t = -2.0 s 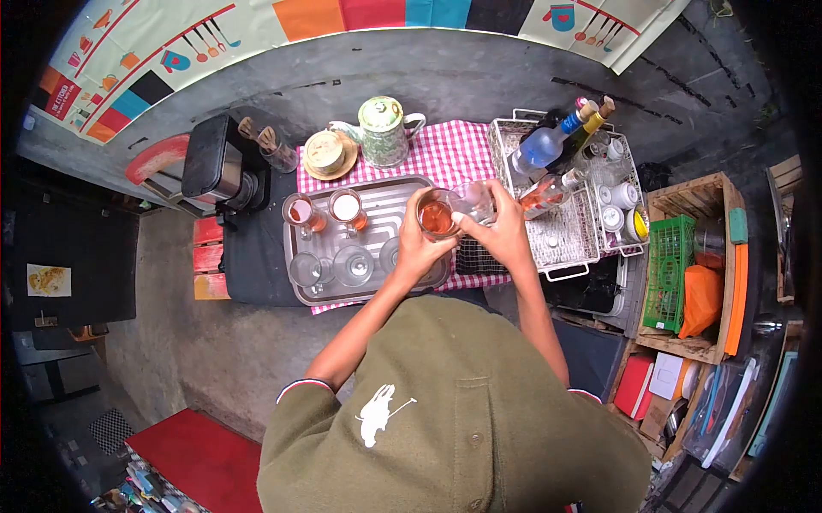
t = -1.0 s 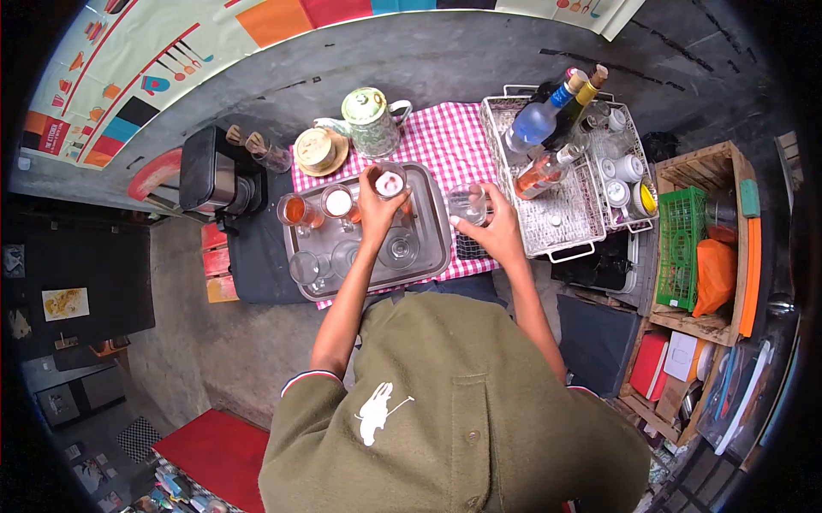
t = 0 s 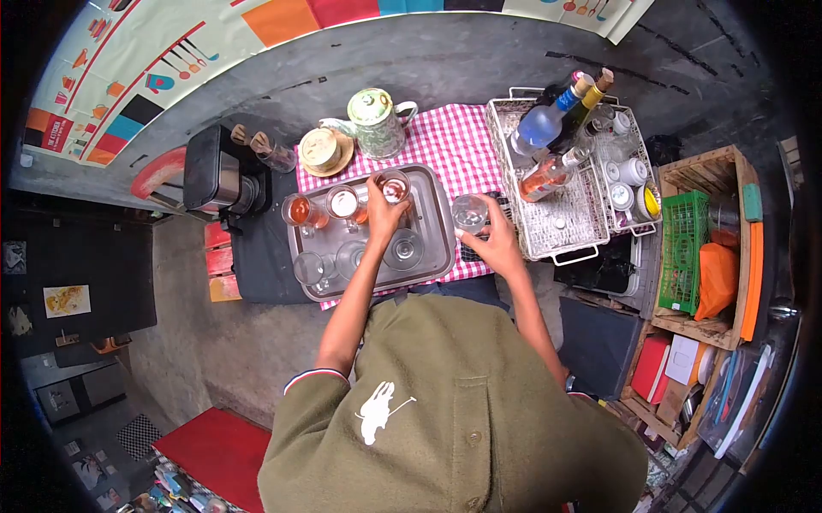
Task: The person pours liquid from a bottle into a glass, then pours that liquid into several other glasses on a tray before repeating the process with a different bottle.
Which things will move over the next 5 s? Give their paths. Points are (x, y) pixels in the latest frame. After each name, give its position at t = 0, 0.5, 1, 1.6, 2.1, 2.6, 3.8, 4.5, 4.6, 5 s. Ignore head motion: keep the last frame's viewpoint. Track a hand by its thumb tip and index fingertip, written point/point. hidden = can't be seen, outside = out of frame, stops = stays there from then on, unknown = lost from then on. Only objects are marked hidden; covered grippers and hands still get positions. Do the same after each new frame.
small clear glass: (470, 214) (464, 217) (466, 217) (473, 210) (485, 216) (506, 208) (520, 194) (519, 197) stops
clear bottle of orange liquid with red and white label: (551, 176) (551, 176) (551, 176) (551, 176) (551, 176) (551, 176) (549, 175) (550, 179) (551, 182) (568, 182)
left hand: (407, 201)/(380, 172) (409, 200)/(382, 173) (406, 202)/(382, 173) (426, 228)/(388, 190) (501, 229)/(473, 196) (524, 217)/(494, 191) (541, 201)/(512, 176) (537, 206)/(511, 180) (538, 205)/(511, 180) (543, 208)/(515, 183)
right hand: (458, 232)/(475, 194) (453, 235)/(468, 198) (455, 235)/(467, 199) (463, 230)/(471, 194) (481, 236)/(483, 195) (555, 203)/(556, 180) (548, 163)/(551, 152) (550, 167)/(552, 159) (551, 170)/(552, 161) (574, 163)/(571, 155)

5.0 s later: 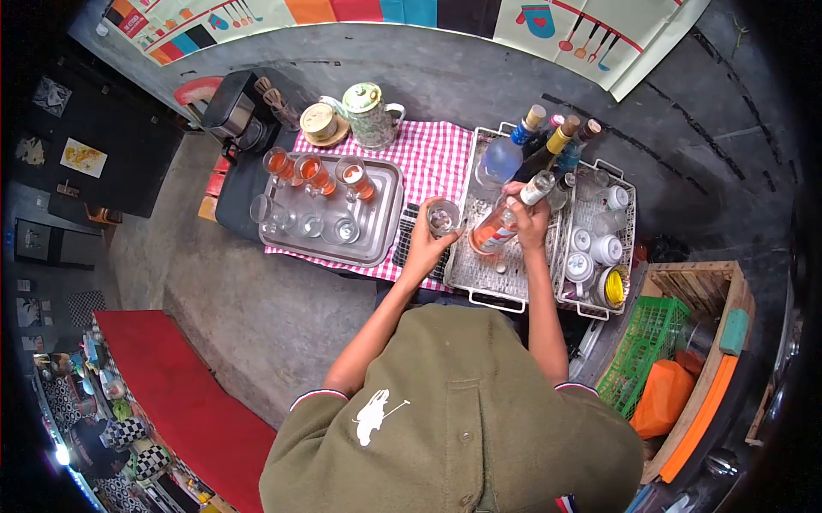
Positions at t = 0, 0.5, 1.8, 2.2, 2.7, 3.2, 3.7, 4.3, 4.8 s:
small clear glass: (442, 218) (448, 221) (458, 224) (458, 223) (462, 231) stops
clear bottle of orange liquid with red and white label: (505, 221) (517, 237) (521, 268) (521, 266) (522, 271) stops
left hand: (461, 233)/(442, 199) (464, 236)/(448, 201) (468, 242)/(458, 202) (467, 244)/(459, 203) (467, 250)/(464, 211) (469, 251)/(467, 213) stops
right hand: (510, 200)/(511, 192) (529, 198)/(517, 197) (484, 253)/(491, 261) (483, 254)/(491, 259) (484, 262)/(497, 267) (484, 261)/(500, 268) (486, 259)/(505, 262) stops

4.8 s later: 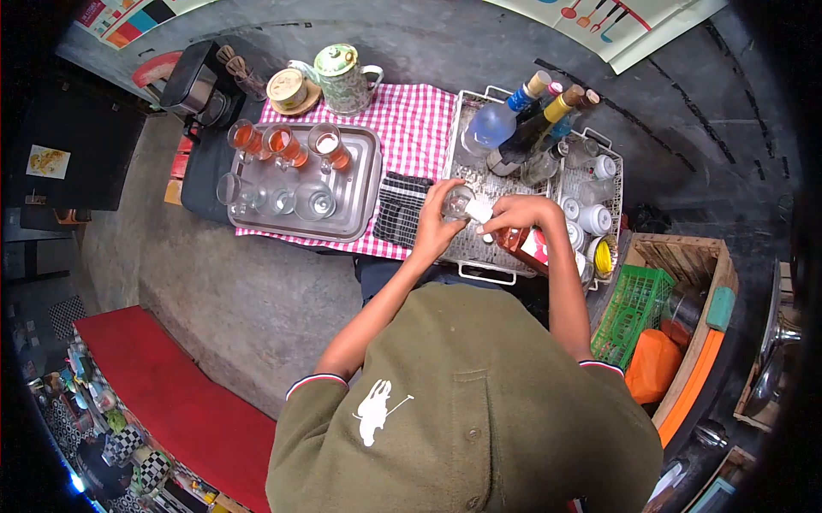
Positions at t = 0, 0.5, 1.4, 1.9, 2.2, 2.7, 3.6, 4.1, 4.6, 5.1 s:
small clear glass: (459, 203) (457, 203) (456, 202) (455, 201) (455, 201) (452, 200) (440, 185) (433, 184) (431, 184) (422, 183)
clear bottle of orange liquid with red and white label: (520, 239) (520, 238) (520, 237) (520, 236) (520, 236) (519, 236) (517, 216) (488, 186) stops
left hand: (463, 222)/(462, 181) (461, 222)/(460, 181) (461, 222)/(458, 182) (461, 220)/(458, 180) (460, 219)/(458, 180) (460, 220)/(456, 179) (459, 204)/(440, 161) (455, 203)/(433, 160) (451, 202)/(432, 160) (444, 201)/(423, 159)
right hand: (478, 232)/(499, 238) (479, 231)/(498, 234) (477, 230)/(497, 235) (477, 231)/(496, 234) (477, 231)/(494, 236) (475, 231)/(494, 234) (501, 187)/(496, 184) (488, 171)/(490, 162) (485, 175)/(490, 162) (515, 175)/(533, 146)

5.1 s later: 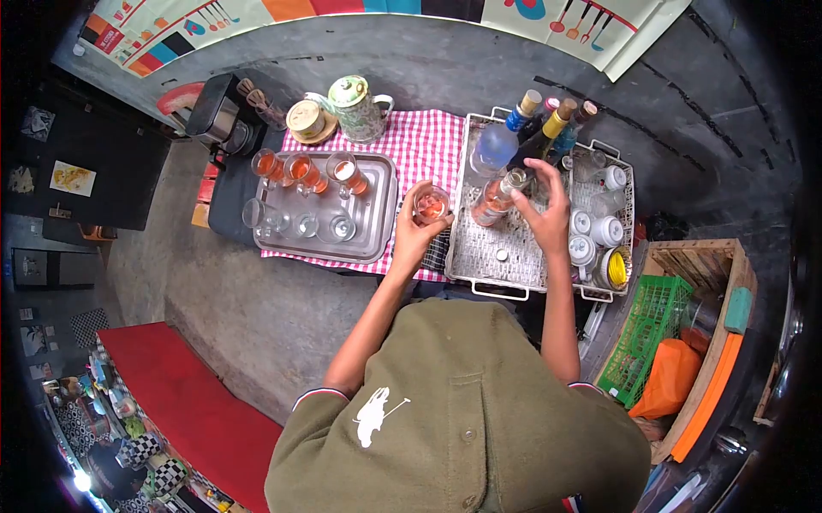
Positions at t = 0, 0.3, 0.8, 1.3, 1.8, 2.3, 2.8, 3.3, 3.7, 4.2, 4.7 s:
small clear glass: (430, 205) (412, 201) (370, 193) (352, 190) (380, 175) (375, 179) (367, 185) (357, 179) (347, 177) (347, 185) (353, 188)
left hand: (451, 221)/(430, 182) (435, 217)/(412, 177) (383, 210)/(371, 168) (359, 211)/(353, 165) (348, 189)/(322, 149) (352, 184)/(334, 150) (350, 185)/(337, 154) (355, 189)/(340, 154) (355, 199)/(346, 155) (354, 203)/(349, 160) (352, 207)/(348, 162)
right hand: (514, 192)/(530, 163) (480, 200)/(484, 168) (375, 226)/(388, 181) (339, 208)/(363, 172) (359, 187)/(391, 160) (355, 193)/(384, 164) (346, 198)/(375, 171) (335, 194)/(364, 164) (330, 194)/(357, 162) (332, 200)/(359, 169) (338, 201)/(368, 169)

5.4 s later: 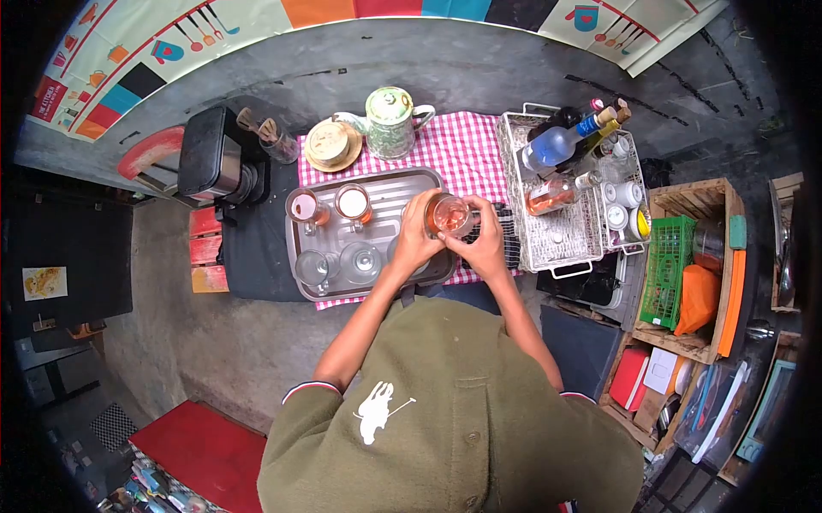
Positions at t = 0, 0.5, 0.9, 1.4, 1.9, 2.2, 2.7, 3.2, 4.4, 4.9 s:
right hand: (444, 233)/(466, 199) (444, 236)/(463, 200) (443, 236)/(463, 199) (445, 237)/(463, 198) (443, 236)/(461, 197) (444, 236)/(461, 198) (446, 235)/(459, 197) (444, 233)/(457, 195) (438, 228)/(449, 189) (437, 230)/(446, 189)

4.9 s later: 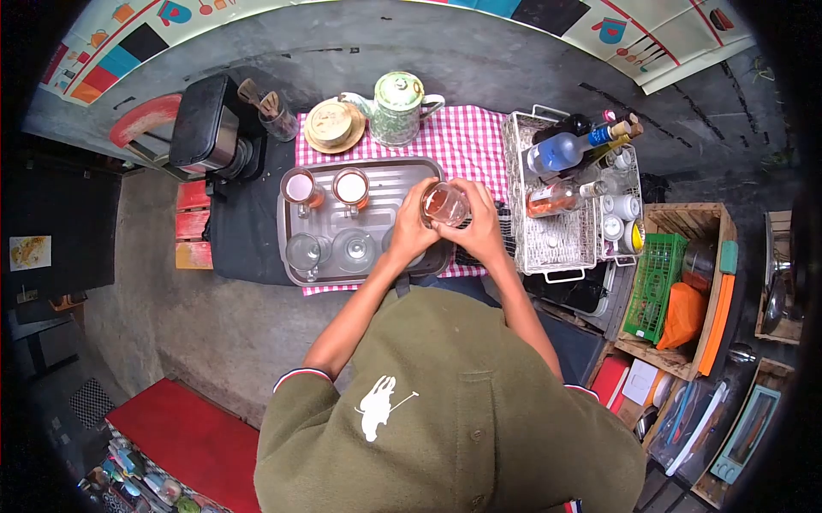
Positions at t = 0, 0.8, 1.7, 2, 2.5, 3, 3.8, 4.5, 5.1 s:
glass mug of amber drink: (437, 204) (434, 204) (432, 203) (432, 201) (430, 200) (429, 201) (431, 201) (421, 190) (413, 181)
small clear glass: (448, 205) hidden (444, 204) (445, 202) (444, 203) (441, 202) (460, 185) (460, 185) (467, 193)
left hand: (447, 218)/(434, 179) (446, 218)/(432, 179) (445, 217)/(430, 179) (445, 217)/(430, 178) (438, 218)/(427, 177) (436, 219)/(426, 177) (444, 223)/(425, 176) (438, 206)/(410, 166) (425, 198)/(403, 160)

